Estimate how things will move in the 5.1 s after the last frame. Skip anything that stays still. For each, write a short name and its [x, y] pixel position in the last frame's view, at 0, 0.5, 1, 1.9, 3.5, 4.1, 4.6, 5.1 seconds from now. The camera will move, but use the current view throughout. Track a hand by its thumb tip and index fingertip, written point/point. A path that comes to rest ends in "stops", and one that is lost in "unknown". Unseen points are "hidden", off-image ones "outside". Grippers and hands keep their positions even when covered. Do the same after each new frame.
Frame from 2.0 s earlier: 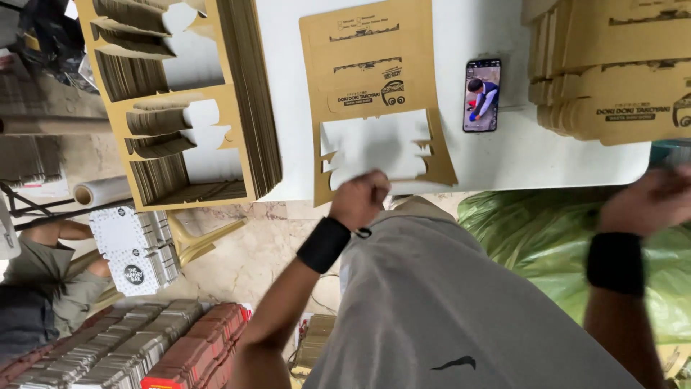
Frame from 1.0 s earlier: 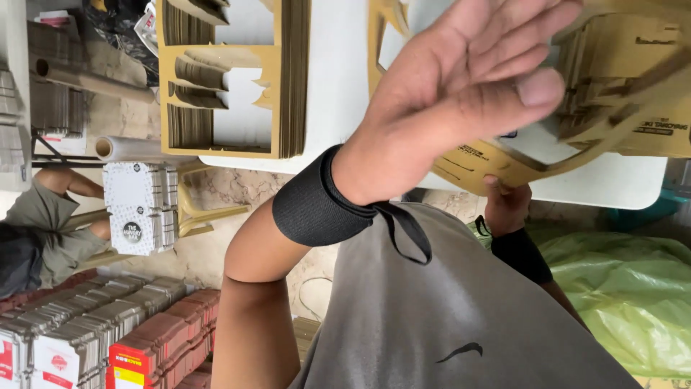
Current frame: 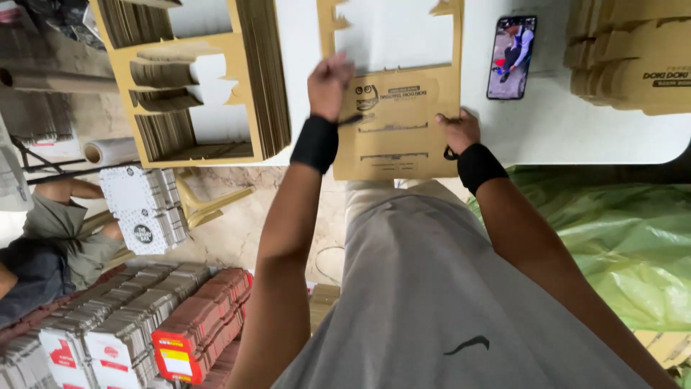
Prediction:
brown printed die-cut cardboard sheets: [395, 71] [397, 71] [397, 79] [394, 76] [388, 83] [397, 61] [397, 52] [405, 59]
left hand: [344, 62]/[344, 57] [353, 179]/[332, 156] [358, 190]/[341, 170] [355, 185]/[342, 171] [366, 178]/[349, 163] [360, 138]/[351, 132] [343, 133]/[344, 131] [352, 140]/[343, 141]
right hand: [437, 118]/[442, 116] [438, 109]/[449, 112] [449, 121]/[466, 113] [453, 172]/[465, 141] unknown

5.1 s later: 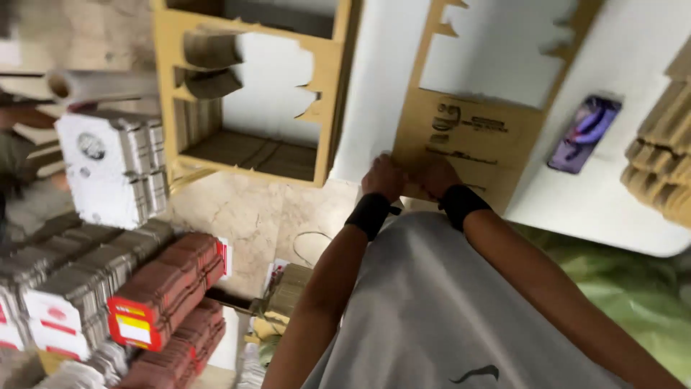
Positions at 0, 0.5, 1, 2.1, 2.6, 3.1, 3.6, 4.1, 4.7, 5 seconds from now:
brown printed die-cut cardboard sheets: [478, 104] [467, 107] [468, 105] [476, 106] [475, 106] [484, 112] [475, 109] [473, 105] [444, 124] [444, 126]
left hand: [402, 170]/[390, 166] [396, 176]/[380, 175] [400, 174]/[380, 174] [400, 185]/[405, 179] [393, 189]/[407, 185] [397, 190]/[414, 193] [397, 188]/[395, 188] [400, 183]/[380, 160] [398, 198]/[404, 163] [440, 225]/[479, 185]
right hand: [418, 189]/[428, 190] [402, 169]/[413, 182] [408, 171]/[415, 185] [403, 176]/[419, 187] [440, 191]/[453, 200] [444, 201]/[458, 208] [443, 201]/[456, 208] [448, 189]/[455, 198] [463, 220]/[442, 224] [457, 221]/[439, 227]

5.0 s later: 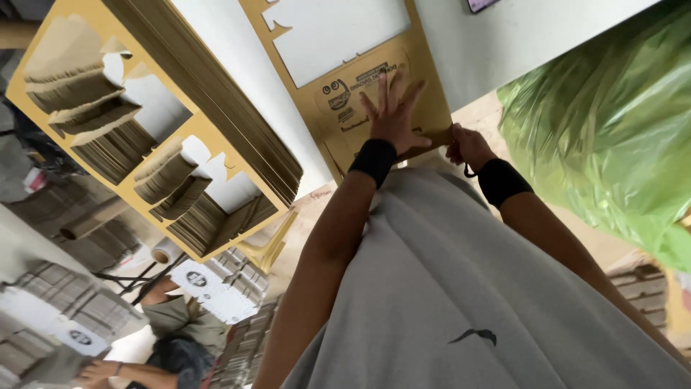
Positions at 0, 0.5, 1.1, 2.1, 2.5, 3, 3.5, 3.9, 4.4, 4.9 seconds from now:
left hand: [426, 145]/[421, 82] [431, 141]/[417, 77] [411, 137]/[420, 77] [414, 133]/[415, 74] [351, 104]/[320, 90] [326, 104]/[305, 108] [325, 107]/[312, 105] [327, 118]/[311, 113] [314, 96]/[309, 100] [322, 104]/[313, 104]
right hand: [454, 124]/[445, 143] [453, 126]/[449, 148] [457, 124]/[449, 145] [441, 112]/[447, 140] [451, 119]/[449, 138] [460, 122]/[459, 135] [455, 107]/[468, 108] [450, 110]/[457, 116] [451, 112]/[456, 115] [364, 110]/[371, 120]

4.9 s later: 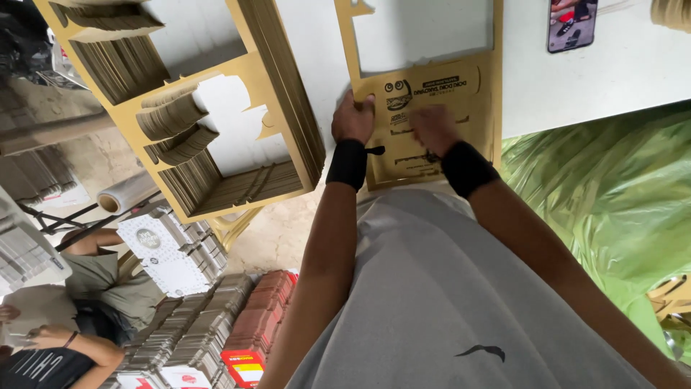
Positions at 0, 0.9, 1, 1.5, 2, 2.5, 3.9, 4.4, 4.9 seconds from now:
brown printed die-cut cardboard sheets: [428, 67] [434, 65] [438, 67] [424, 63] [428, 67] [432, 65] [426, 74] [430, 64] [452, 62]
left hand: [373, 94]/[359, 92] [372, 112]/[370, 101] [375, 118]/[376, 100] [358, 124]/[352, 112] [364, 129]/[361, 125] [384, 136]/[375, 127] [379, 132]/[363, 122] [374, 116]/[357, 101] [409, 107]/[405, 84]
right hand: [410, 114]/[414, 126] [393, 120]/[406, 128] [404, 130]/[415, 135] [381, 111]/[390, 127] [382, 132]/[393, 143] [390, 128]/[399, 139] [397, 151]/[403, 155] [389, 145]/[400, 141] [392, 149]/[404, 155]

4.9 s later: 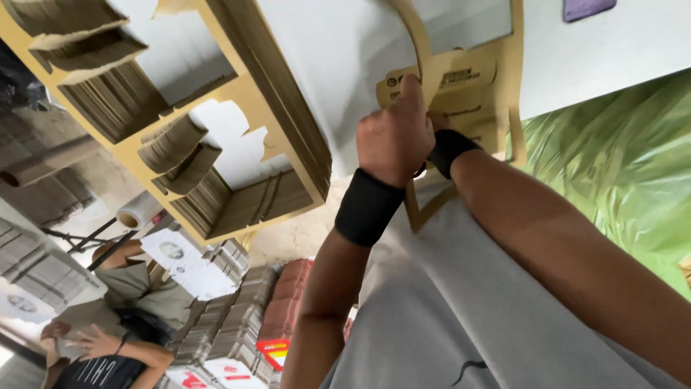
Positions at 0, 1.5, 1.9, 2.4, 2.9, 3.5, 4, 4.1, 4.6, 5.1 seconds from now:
brown printed die-cut cardboard sheets: [459, 54] [429, 58] [431, 58] [433, 58] [419, 60] [425, 56] [424, 60] [424, 56] [433, 56] [422, 59]
left hand: [417, 116]/[410, 92] [379, 116]/[335, 96] [489, 71]/[418, 41] [490, 72]/[412, 49] [483, 73]/[408, 51] [483, 74]/[409, 50] [478, 80]/[414, 47] [479, 78]/[412, 48] [494, 63]/[413, 48] [469, 78]/[406, 53]
right hand: [401, 144]/[414, 151] [512, 53]/[511, 48] [505, 58]/[508, 63] [487, 57]/[511, 60] [476, 66]/[503, 69] [480, 69]/[506, 74] [477, 72]/[506, 74] [479, 72]/[510, 74] [488, 54]/[490, 54] [472, 75]/[491, 79]

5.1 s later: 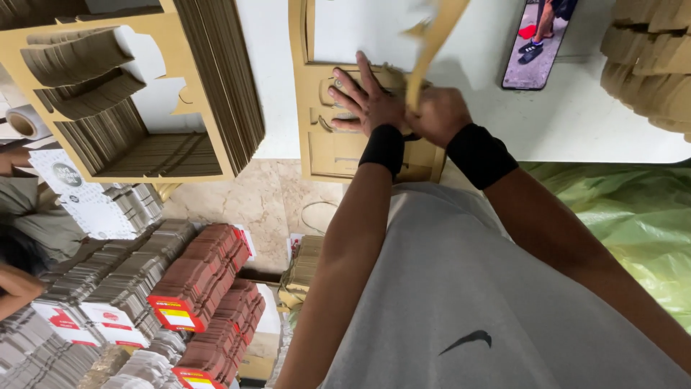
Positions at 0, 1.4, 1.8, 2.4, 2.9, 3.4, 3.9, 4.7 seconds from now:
left hand: [404, 103]/[353, 57] [434, 125]/[370, 64] [431, 126]/[369, 69] [430, 128]/[371, 70] [425, 125]/[368, 70] [429, 126]/[369, 70] [424, 123]/[366, 69] [426, 121]/[369, 67]
right hand: [411, 101]/[426, 111] [439, 128]/[440, 118] [436, 128]/[437, 121] [438, 130]/[437, 120] [425, 135]/[425, 125] [431, 139]/[432, 142] [428, 138]/[428, 143] [434, 124]/[426, 142]

